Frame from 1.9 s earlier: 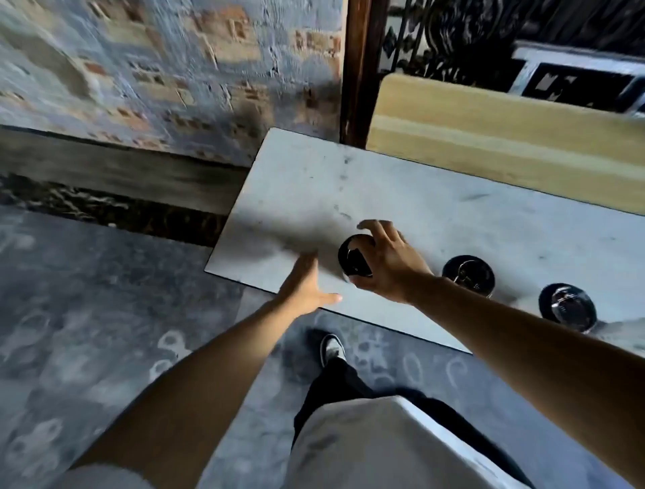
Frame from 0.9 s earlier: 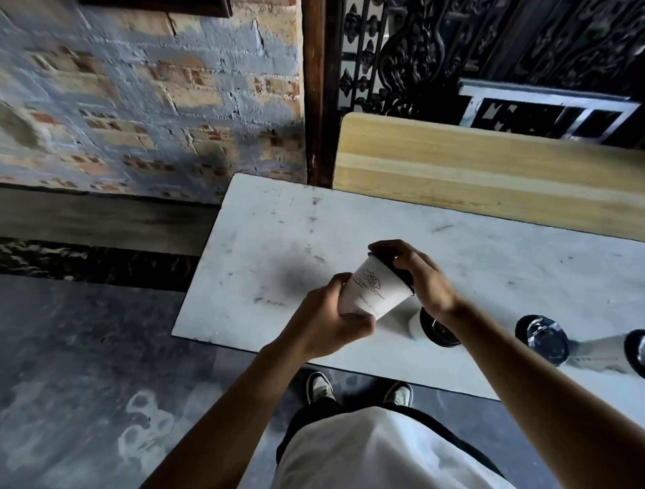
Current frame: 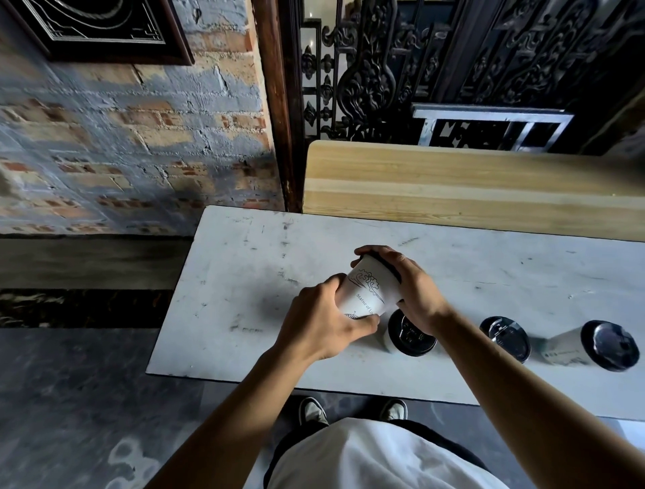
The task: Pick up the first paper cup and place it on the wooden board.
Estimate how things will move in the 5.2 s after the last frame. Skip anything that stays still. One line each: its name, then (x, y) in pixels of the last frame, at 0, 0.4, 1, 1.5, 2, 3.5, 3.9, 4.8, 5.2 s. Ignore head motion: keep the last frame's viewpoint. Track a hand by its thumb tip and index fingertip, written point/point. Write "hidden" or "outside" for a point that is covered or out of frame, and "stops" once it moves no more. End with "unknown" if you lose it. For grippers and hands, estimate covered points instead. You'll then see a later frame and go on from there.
white paper cup with black lid: (367, 288) (365, 283) (360, 283) (360, 283) (362, 275) (369, 271) (369, 266) (365, 269) (362, 271)
left hand: (379, 316)/(351, 297) (366, 276)/(360, 281) (341, 272)/(355, 276) (325, 278)/(350, 259) (344, 274)/(339, 258) (338, 275)/(347, 269) (346, 276)/(342, 265) (336, 284)/(340, 272) (344, 281)/(335, 269)
right hand: (383, 252)/(360, 254) (398, 240)/(367, 240) (376, 278)/(352, 259) (367, 284)/(370, 266) (384, 278)/(382, 254) (393, 272)/(379, 253) (391, 275)/(385, 251) (388, 271)/(381, 252) (378, 282)/(374, 259)

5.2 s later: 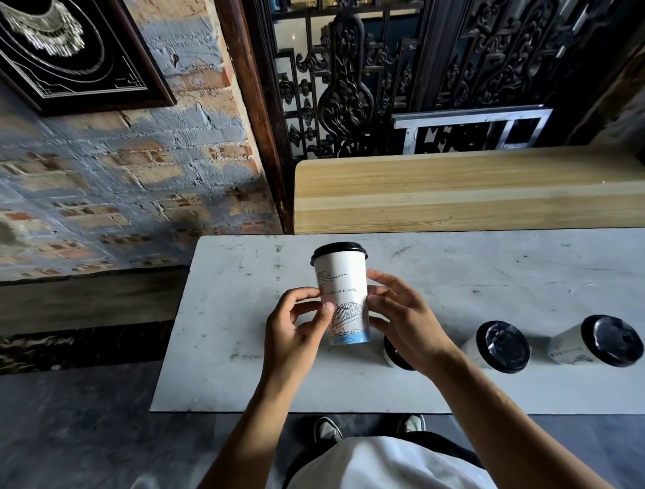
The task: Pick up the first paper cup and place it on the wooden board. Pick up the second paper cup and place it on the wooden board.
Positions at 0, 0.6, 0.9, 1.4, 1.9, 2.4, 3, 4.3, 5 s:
white paper cup with black lid: (343, 293) (331, 232) (320, 187) (302, 186) stops
white paper cup with black lid: (397, 354) (397, 354) (397, 354) (397, 354) (397, 354) (397, 354) (423, 345) (462, 356) (449, 337)
left hand: (329, 304)/(319, 293) (322, 254)/(311, 230) (316, 215)/(308, 196) (298, 208)/(295, 192) (313, 220)/(287, 202) (344, 341)/(348, 307) (427, 375)/(425, 347) (470, 345)/(471, 359) (422, 318)/(440, 327)
right hand: (364, 301)/(358, 278) (338, 254)/(344, 227) (327, 213)/(328, 189) (309, 204)/(311, 188) (326, 217)/(334, 194) (386, 280)/(388, 257) (427, 360)/(422, 320) (447, 298)/(425, 293) (463, 327)/(431, 303)

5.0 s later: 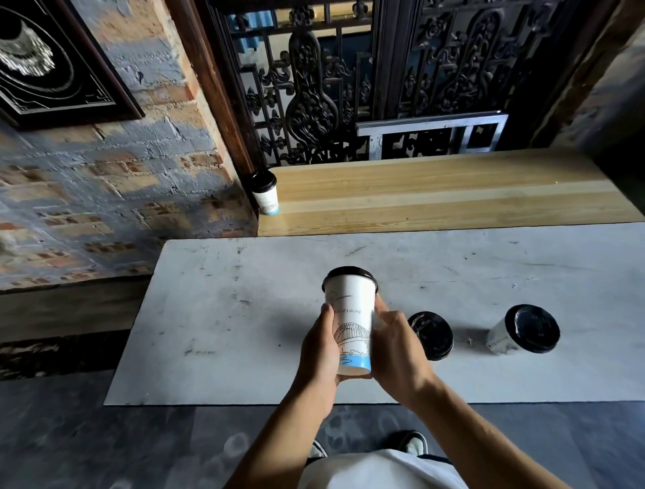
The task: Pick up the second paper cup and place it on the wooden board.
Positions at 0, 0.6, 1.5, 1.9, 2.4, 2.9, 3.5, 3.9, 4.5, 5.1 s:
white paper cup with black lid: (352, 321) (359, 317) (353, 305) (355, 303) (357, 303) (354, 302) (349, 301) (351, 307) (356, 296) (357, 232)
left hand: (334, 305)/(355, 314) (330, 310)/(340, 293) (327, 309)/(334, 298) (327, 304)/(333, 299) (327, 307)/(332, 301) (326, 308)/(330, 301) (320, 316)/(326, 311) (321, 329)/(332, 306) (344, 308)/(334, 301) (343, 256)/(331, 236)
right hand: (370, 313)/(344, 292) (373, 310)/(359, 293) (372, 311)/(374, 283) (379, 304)/(364, 291) (378, 307)/(373, 285) (380, 306)/(372, 282) (368, 307)/(367, 288) (374, 298)/(365, 287) (377, 312)/(374, 281) (362, 258)/(362, 237)

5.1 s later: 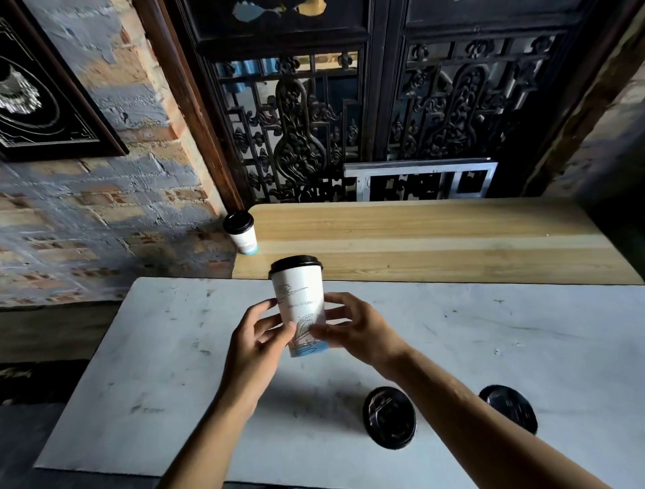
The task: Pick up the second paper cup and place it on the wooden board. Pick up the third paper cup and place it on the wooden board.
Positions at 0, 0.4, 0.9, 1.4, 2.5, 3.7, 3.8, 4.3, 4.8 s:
white paper cup with black lid: (300, 305) (289, 256) (292, 224) (301, 226) (305, 234) stops
white paper cup with black lid: (389, 415) (389, 415) (389, 415) (389, 415) (389, 415) (416, 368) (419, 373) (420, 382) (411, 380)
left hand: (291, 326)/(279, 302) (289, 286)/(285, 266) (291, 248)/(288, 231) (302, 248)/(296, 233) (372, 467)/(345, 402) (424, 406)/(389, 365) (423, 408)/(390, 370) (428, 418)/(393, 373) (393, 356)/(390, 331)
right hand: (310, 331)/(319, 301) (299, 285)/(305, 266) (300, 243)/(305, 223) (306, 249)/(311, 235) (382, 419)/(370, 371) (434, 317)/(400, 315) (437, 321)/(402, 319) (436, 326)/(400, 323) (431, 369)/(412, 323)

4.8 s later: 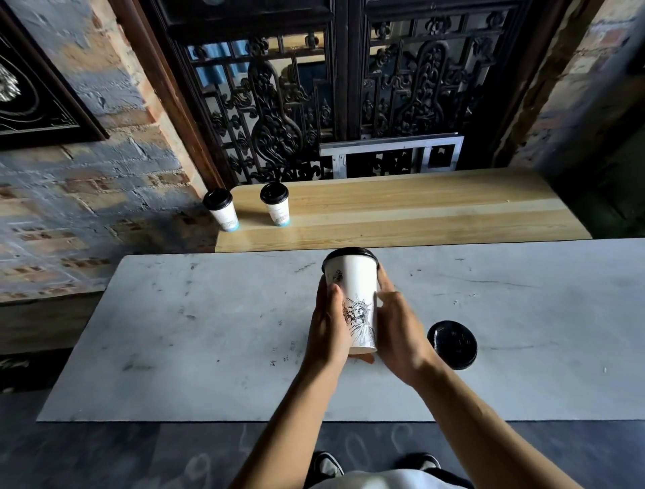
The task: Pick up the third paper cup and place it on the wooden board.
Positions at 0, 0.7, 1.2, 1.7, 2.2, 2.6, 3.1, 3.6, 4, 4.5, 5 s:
white paper cup with black lid: (353, 300) (358, 301) (352, 289) (355, 292) (357, 288) (363, 285) (358, 284) (358, 282) (355, 288) (359, 283) (348, 282)
left hand: (336, 280)/(339, 267) (334, 285)/(332, 283) (337, 283)/(329, 274) (323, 296)/(336, 279) (338, 290)/(337, 282) (339, 289)/(343, 282) (328, 293)/(343, 276) (348, 292)/(336, 282) (326, 302)/(338, 285) (340, 299)/(338, 290) (323, 302)/(326, 289)
right hand: (373, 295)/(358, 260) (375, 294)/(376, 273) (383, 286)/(373, 276) (373, 291)/(357, 280) (380, 293)/(373, 274) (383, 290)/(366, 284) (374, 287)/(370, 275) (382, 294)/(378, 268) (379, 298)/(378, 274) (379, 299)/(376, 278) (364, 300)/(362, 281)

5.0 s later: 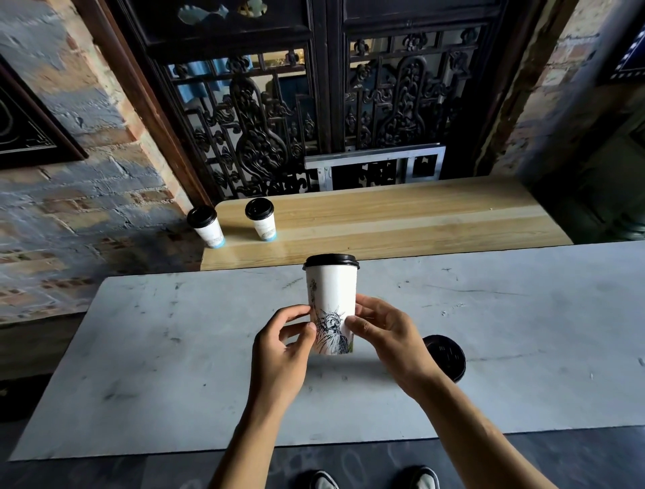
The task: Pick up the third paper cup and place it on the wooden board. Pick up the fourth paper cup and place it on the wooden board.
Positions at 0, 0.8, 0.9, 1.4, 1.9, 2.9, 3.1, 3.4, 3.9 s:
white paper cup with black lid: (332, 303) (323, 256) (324, 249) (322, 207) (324, 211) stops
white paper cup with black lid: (442, 359) (442, 359) (442, 359) (442, 359) (442, 359) (442, 359) (442, 359) (442, 359) (470, 328)
left hand: (308, 325)/(310, 311) (319, 282)/(306, 261) (322, 269)/(309, 248) (324, 227)/(313, 212) (326, 233)/(320, 224) (344, 299)/(331, 272) (363, 354)/(354, 321) (428, 391)/(412, 347) (476, 356)/(457, 335)
right hand: (349, 321)/(347, 301) (330, 290)/(332, 270) (332, 275)/(333, 259) (327, 224)/(329, 204) (329, 233)/(330, 221) (371, 268)/(382, 247) (411, 312)/(419, 285) (437, 370)/(435, 339) (488, 307)/(460, 296)

